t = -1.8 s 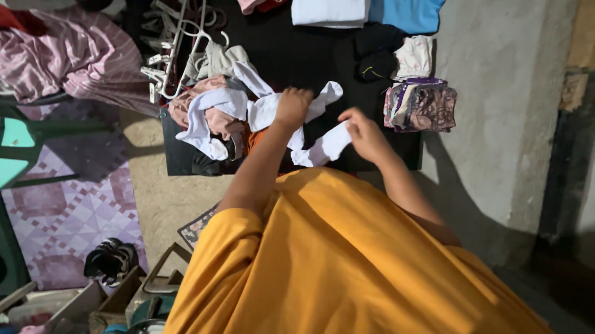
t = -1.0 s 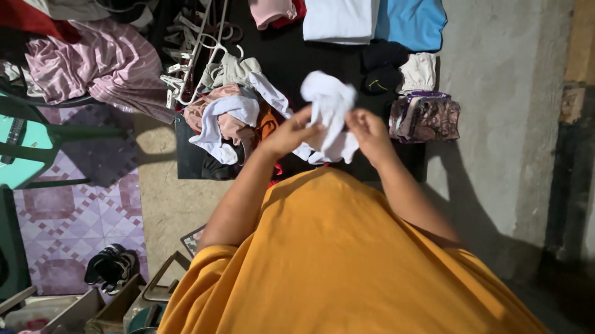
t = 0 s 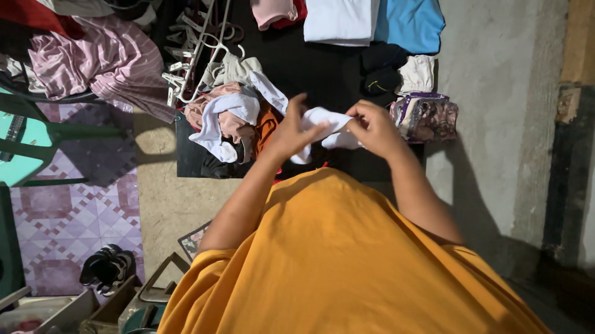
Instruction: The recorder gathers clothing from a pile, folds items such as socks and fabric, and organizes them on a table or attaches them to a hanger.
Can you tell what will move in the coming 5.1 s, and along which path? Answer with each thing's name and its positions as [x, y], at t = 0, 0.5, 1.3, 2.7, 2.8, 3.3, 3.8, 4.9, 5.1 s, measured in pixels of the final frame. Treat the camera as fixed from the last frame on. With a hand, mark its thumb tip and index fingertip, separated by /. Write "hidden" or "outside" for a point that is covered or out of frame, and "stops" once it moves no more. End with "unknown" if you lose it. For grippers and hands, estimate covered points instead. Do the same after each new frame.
white sock: [325, 121] [331, 128] [341, 98] [343, 94] [347, 89] [358, 99] [340, 102] [344, 68] [345, 61]
white sock: [342, 141] [342, 141] [337, 153] [351, 106] [351, 99] [359, 109] [338, 113] [344, 76] [345, 70]
left hand: [325, 121]/[311, 101] [333, 117]/[329, 119] [322, 107]/[326, 105] [310, 86]/[308, 91] [310, 84]/[307, 88] [332, 113]/[327, 94] [338, 100]/[338, 76] [334, 110]/[322, 94] [333, 102]/[321, 88]
right hand: [347, 123]/[347, 120] [360, 123]/[368, 107] [345, 148]/[339, 145] [377, 111]/[366, 106] [379, 101]/[376, 98] [385, 112]/[390, 102] [377, 84]/[341, 81] [370, 63]/[361, 55] [376, 55]/[365, 47]

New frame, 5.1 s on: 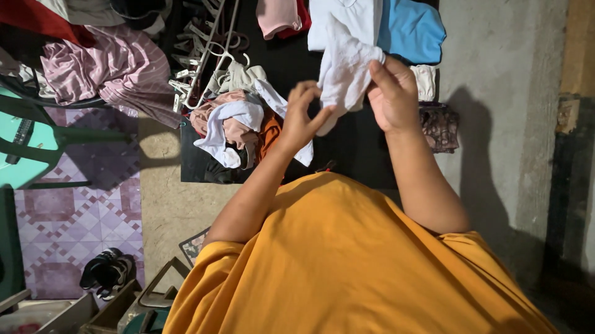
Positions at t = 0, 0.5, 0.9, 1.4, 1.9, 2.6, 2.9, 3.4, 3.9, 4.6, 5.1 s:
white sock: [346, 70] [363, 74] [357, 71] [362, 84] [346, 100] [337, 99] [345, 88] [357, 125] [353, 112] [363, 112] [364, 99]
white sock: [346, 77] [361, 82] [357, 79] [361, 91] [344, 107] [335, 107] [347, 90] [357, 128] [354, 116] [363, 115] [364, 102]
left hand: [334, 109]/[323, 95] [337, 122]/[332, 119] [341, 114]/[330, 93] [348, 121]/[349, 100] [344, 99]/[348, 89] [337, 90]/[331, 74] [339, 107]/[340, 95] [348, 178]/[355, 172] [352, 156]/[346, 146] [340, 171]/[347, 163] [351, 145]/[344, 138]
right hand: [376, 64]/[365, 56] [404, 51]/[390, 40] [401, 58]/[382, 42] [393, 67]/[383, 55] [382, 78]/[361, 80] [336, 114]/[335, 95] [379, 88]/[349, 92] [356, 107]/[355, 94] [370, 92]/[351, 81] [383, 77]/[366, 75] [381, 75]/[373, 65]

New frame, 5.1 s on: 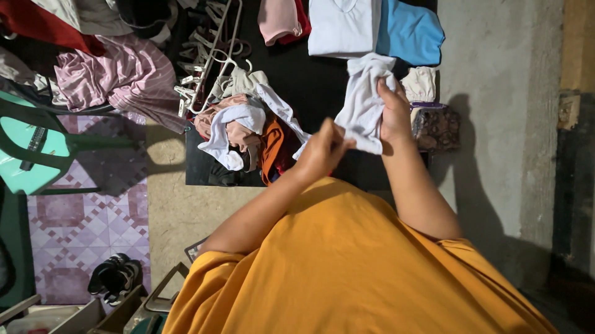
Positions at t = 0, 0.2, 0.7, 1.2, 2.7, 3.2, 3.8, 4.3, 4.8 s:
white sock: [365, 102] [361, 99] [363, 104] [346, 105] [325, 113] [332, 113] [330, 102] [317, 97] [309, 110]
white sock: [365, 106] [361, 103] [363, 106] [347, 107] [325, 115] [332, 113] [330, 102] [317, 97] [309, 110]
left hand: [352, 148]/[345, 141] [343, 129]/[338, 124] [342, 146]/[351, 134] [343, 115]/[335, 104] [310, 100]/[327, 113] [332, 107]/[317, 107] [328, 111]/[310, 89] [311, 100]/[305, 92] [295, 93]/[305, 90]
right hand: [382, 79]/[374, 69] [376, 86]/[369, 72] [375, 89]/[368, 77] [365, 102]/[346, 88] [335, 119]/[336, 116] [338, 123]/[345, 89] [339, 120]/[348, 102] [331, 117]/[336, 112] [333, 119]/[333, 119]

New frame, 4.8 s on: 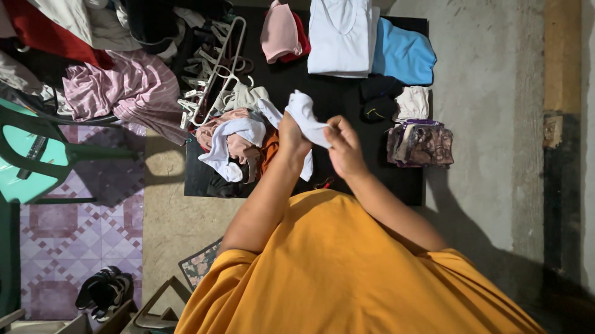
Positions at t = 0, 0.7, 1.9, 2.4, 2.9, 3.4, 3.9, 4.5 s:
white sock: [307, 119] [329, 119] [384, 91] [394, 97] stops
white sock: [307, 119] [329, 119] [384, 91] [394, 97] stops
long white sock: [272, 114] [272, 114] [272, 114] [288, 139] [298, 130] [308, 133] [322, 151] [328, 148]
left hand: [292, 103]/[302, 101] [325, 109]/[327, 112] [286, 155]/[288, 155] [278, 154]/[276, 154] [323, 168]/[321, 160] [315, 162]/[310, 157] [314, 154]/[314, 152] [323, 158]/[323, 153]
right hand: [330, 128]/[330, 128] [339, 121]/[335, 106] [360, 112]/[363, 101] [313, 179]/[310, 174] [325, 169]/[326, 159] [337, 155]/[337, 155] [333, 154]/[325, 149] [333, 154]/[333, 148]

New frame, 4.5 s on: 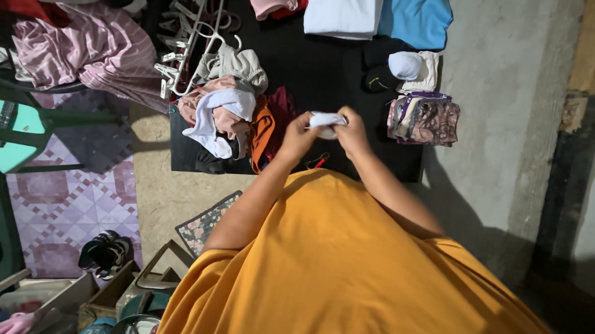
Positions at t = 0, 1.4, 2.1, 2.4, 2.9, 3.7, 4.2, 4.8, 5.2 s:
long white sock: [326, 122] [322, 116] [332, 113] [343, 120] [338, 101] [359, 104] [315, 118] [333, 128] [333, 128]
long white sock: [209, 109] [209, 109] [209, 109] [209, 109] [209, 109] [209, 109] [205, 106] [222, 105] [283, 113]
left hand: [322, 129]/[322, 123] [318, 124]/[311, 120] [328, 121]/[333, 112] [334, 137]/[348, 121] [316, 110]/[319, 105] [265, 99]/[276, 97] [242, 109]/[243, 104] [277, 107]/[272, 94] [326, 110]/[323, 109]
right hand: [332, 123]/[333, 116] [327, 121]/[331, 105] [341, 103]/[341, 92] [327, 122]/[323, 105] [385, 80]/[374, 79] [457, 77]/[450, 69] [351, 105]/[352, 101] [322, 110]/[318, 109] [331, 110]/[329, 106]

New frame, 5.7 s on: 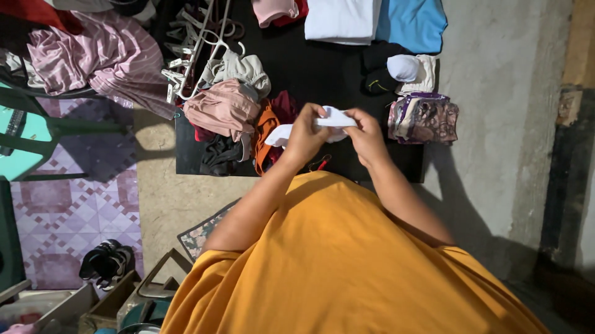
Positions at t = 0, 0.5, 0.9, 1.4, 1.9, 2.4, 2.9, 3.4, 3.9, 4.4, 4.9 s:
long white sock: [321, 122] [322, 119] [337, 119] [336, 122] [334, 124] [338, 115] [341, 123] [339, 122] [346, 120] [341, 111] [344, 103]
left hand: [330, 126]/[325, 114] [330, 126]/[327, 117] [336, 124]/[338, 122] [336, 130]/[338, 126] [330, 131]/[325, 125] [335, 124]/[330, 121] [344, 131]/[332, 122] [338, 130]/[336, 117] [341, 133]/[350, 122] [325, 117]/[329, 121] [241, 103]/[255, 100]
right hand: [343, 125]/[342, 116] [345, 121]/[343, 113] [343, 120]/[345, 110] [345, 123]/[345, 117] [342, 127]/[339, 117] [350, 126]/[351, 113] [354, 125]/[350, 110] [352, 124]/[349, 112] [364, 109]/[359, 98] [370, 103]/[367, 103] [443, 91]/[437, 86]

